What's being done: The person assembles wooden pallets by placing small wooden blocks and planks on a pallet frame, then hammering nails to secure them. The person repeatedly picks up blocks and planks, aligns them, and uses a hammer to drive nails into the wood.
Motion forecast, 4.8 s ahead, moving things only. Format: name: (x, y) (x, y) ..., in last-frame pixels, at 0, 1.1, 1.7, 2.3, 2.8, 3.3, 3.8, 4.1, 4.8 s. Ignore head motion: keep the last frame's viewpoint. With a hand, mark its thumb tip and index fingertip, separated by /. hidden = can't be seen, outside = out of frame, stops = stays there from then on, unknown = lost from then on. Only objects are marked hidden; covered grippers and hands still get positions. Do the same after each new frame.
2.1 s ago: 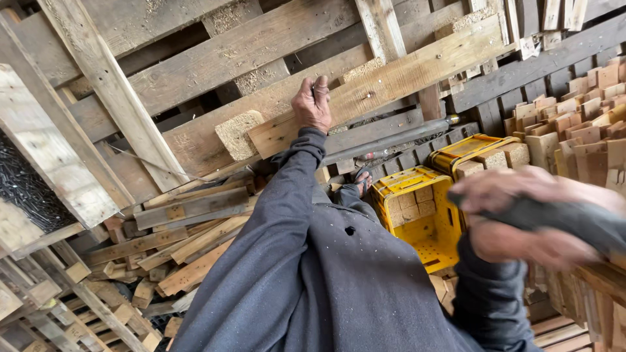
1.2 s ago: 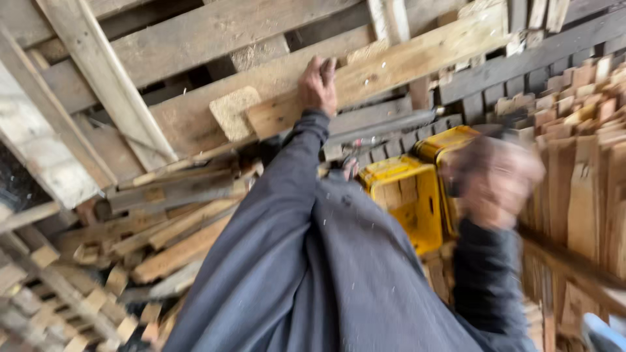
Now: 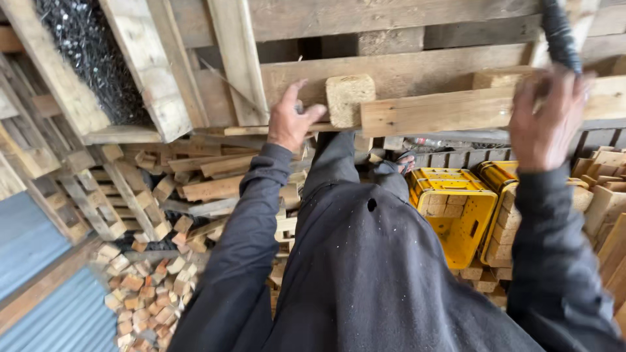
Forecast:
claw hammer with black grip: (558, 29) (559, 81) (559, 81) (559, 81) outside (450, 112) (411, 141) (409, 142) (408, 149)
chipboard block: (350, 100) (350, 100) (381, 90) (385, 84) stops
handful of nails: hidden (332, 103) (350, 109) (347, 106) (357, 117) (353, 108) (346, 109) (342, 109) (367, 133)
left hand: (326, 106)/(309, 79) (348, 102)/(346, 92) (363, 108)/(354, 98) (362, 107)/(352, 99) (370, 115)/(362, 110) (370, 110)/(362, 118) (365, 93)/(357, 103) (337, 85)/(352, 89) (360, 110)/(368, 111)
right hand: (516, 95)/(522, 91) (398, 147)/(420, 118) (375, 113)/(389, 69) (387, 133)/(408, 99) (546, 53)/(583, 23) (450, 165)/(460, 153) (413, 173)/(421, 173) (409, 173)/(415, 172) (406, 182)/(414, 179)

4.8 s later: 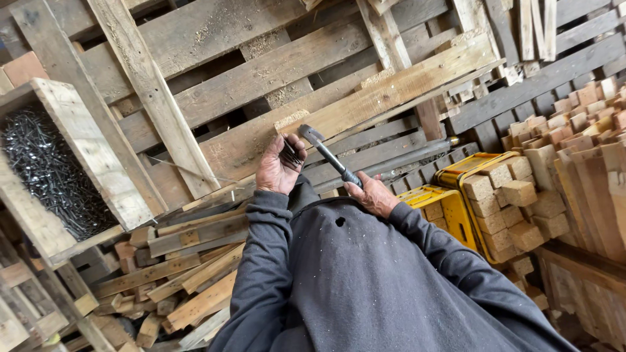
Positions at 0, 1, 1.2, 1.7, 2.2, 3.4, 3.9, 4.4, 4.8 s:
claw hammer with black grip: (330, 156) (325, 157) (326, 156) (329, 154) (351, 149) (329, 135) (342, 147) (343, 146) (396, 121)
handful of nails: (291, 154) (269, 140) (270, 141) (269, 129) (291, 130) (295, 125) (285, 117) hidden hidden
left hand: (276, 139)/(283, 139) (274, 126)/(279, 132) (275, 127)/(279, 133) (275, 117)/(276, 118) (302, 124)/(299, 123) (309, 122)/(307, 120) (292, 109)/(293, 105) (253, 117)/(255, 121) (259, 120)/(264, 122)
right hand: (346, 186)/(354, 185) (342, 185)/(347, 184) (342, 185)/(348, 185) (347, 184)/(348, 182) (363, 182)/(367, 183) (358, 169)/(365, 175) (361, 178)/(366, 182) (357, 173)/(364, 178) (392, 140)/(382, 145)

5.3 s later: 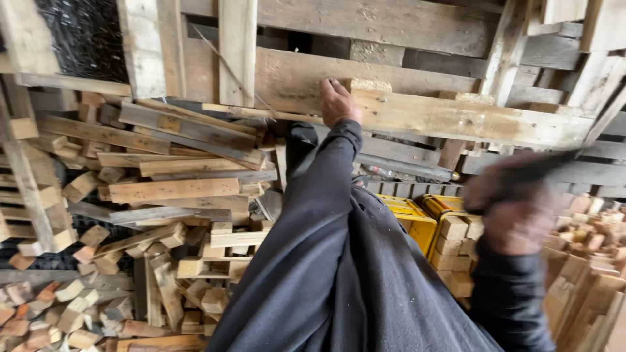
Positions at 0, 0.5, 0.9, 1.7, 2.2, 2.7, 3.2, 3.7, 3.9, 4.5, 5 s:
claw hammer with black grip: (533, 168) (534, 156) (417, 141) (403, 153) (403, 159) (407, 164) (535, 235) (559, 237) (398, 146) (417, 134) (385, 155)
left hand: (334, 73)/(334, 78) (336, 75)/(334, 79) (336, 75)/(335, 77) (362, 101)/(362, 97) (348, 106)/(348, 101) (363, 110)/(364, 102) (330, 67)/(335, 75) (330, 68)/(331, 75) (332, 67)/(331, 73) (331, 67)/(332, 74) (341, 76)/(343, 80)
right hand: (502, 175)/(481, 181) (502, 170)/(490, 174) (410, 178)/(410, 186) (385, 182)/(388, 184) (388, 185)/(387, 191) (388, 193)/(386, 196) (444, 225)/(435, 206) (492, 222)/(463, 202) (404, 181)/(404, 190) (415, 177)/(412, 188) (384, 196)/(388, 199)

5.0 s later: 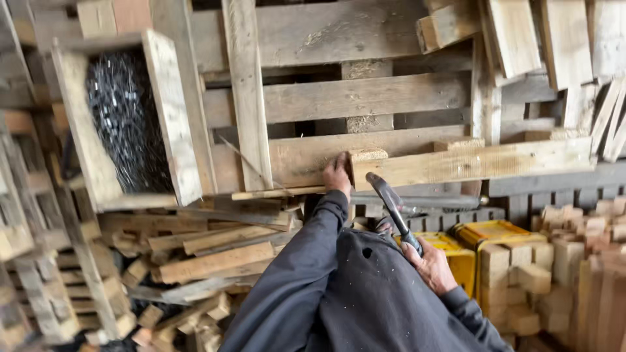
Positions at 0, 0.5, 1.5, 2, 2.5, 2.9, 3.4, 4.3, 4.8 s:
claw hammer with black grip: (393, 210) (359, 99) (359, 84) stops
long pale wooden plank: (469, 163) (469, 163) (439, 178) (445, 326) outside outside hidden hidden hidden
chipboard block: (368, 154) hidden hidden hidden outside outside hidden hidden hidden
chipboard block: (459, 144) (459, 144) (399, 158) (455, 314) outside outside hidden hidden hidden
chipboard block: (558, 135) (558, 135) (522, 157) outside outside hidden hidden hidden hidden
handful of nails: hidden hidden hidden hidden hidden hidden outside (379, 147) outside
left hand: (341, 147)/(344, 148) (337, 151)/(338, 156) (372, 187)/(360, 174) (432, 302)/(423, 283) outside/(389, 348) (405, 305)/(395, 297) outside (367, 137)/(373, 140) outside
right hand: (404, 245)/(410, 246) (372, 133)/(379, 128) (389, 237)/(383, 230) (421, 304)/(408, 286) outside outside outside (387, 149)/(381, 145) outside

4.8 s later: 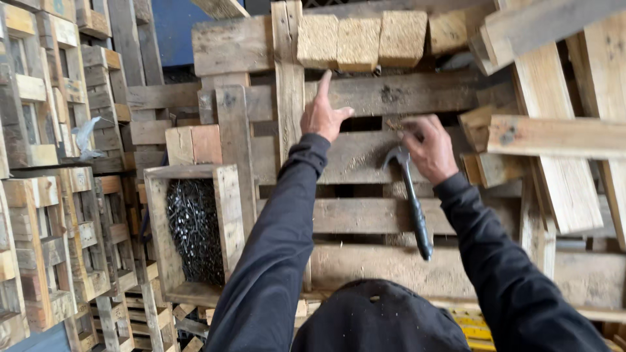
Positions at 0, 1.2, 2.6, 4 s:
chipboard cube block: (318, 41) (384, 271) (395, 285) (395, 285)
chipboard cube block: (358, 43) (427, 285) (491, 284) hidden
chipboard cube block: (402, 38) (469, 293) (580, 300) (601, 313)
left hand: (345, 103)/(323, 67) (375, 292)/(373, 243) (479, 313)/(471, 261) (607, 304)/(584, 283)
right hand: (402, 137)/(406, 123) (471, 319)/(478, 271) (574, 328)/(606, 298) (573, 326)/(566, 330)

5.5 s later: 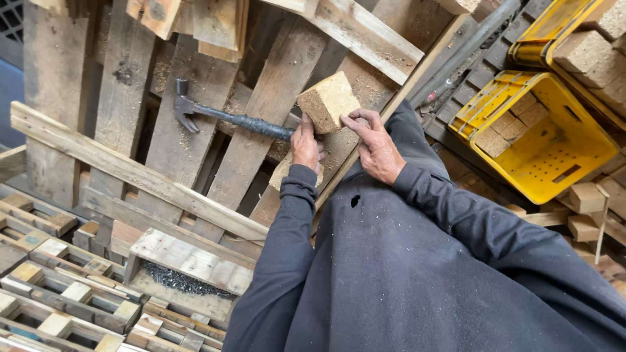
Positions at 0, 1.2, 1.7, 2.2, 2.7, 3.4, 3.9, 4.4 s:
chipboard cube block: (284, 174) (284, 174) (280, 157) (297, 154) (319, 144) (304, 168) (294, 172) (322, 164)
chipboard cube block: (328, 101) (365, 96) stops
left hand: (303, 114)/(318, 117) (272, 171)/(267, 161) (267, 138)/(274, 137) (286, 138)/(286, 131) (329, 147)/(304, 125) (308, 180)/(297, 169) (291, 176)/(287, 163) (323, 145)/(323, 129)
right hand: (367, 143)/(342, 120) (337, 174)/(331, 159) (317, 146)/(321, 143) (337, 144)/(334, 144) (362, 128)/(355, 129) (354, 167)/(346, 156) (338, 182)/(329, 174) (333, 191)/(341, 185)

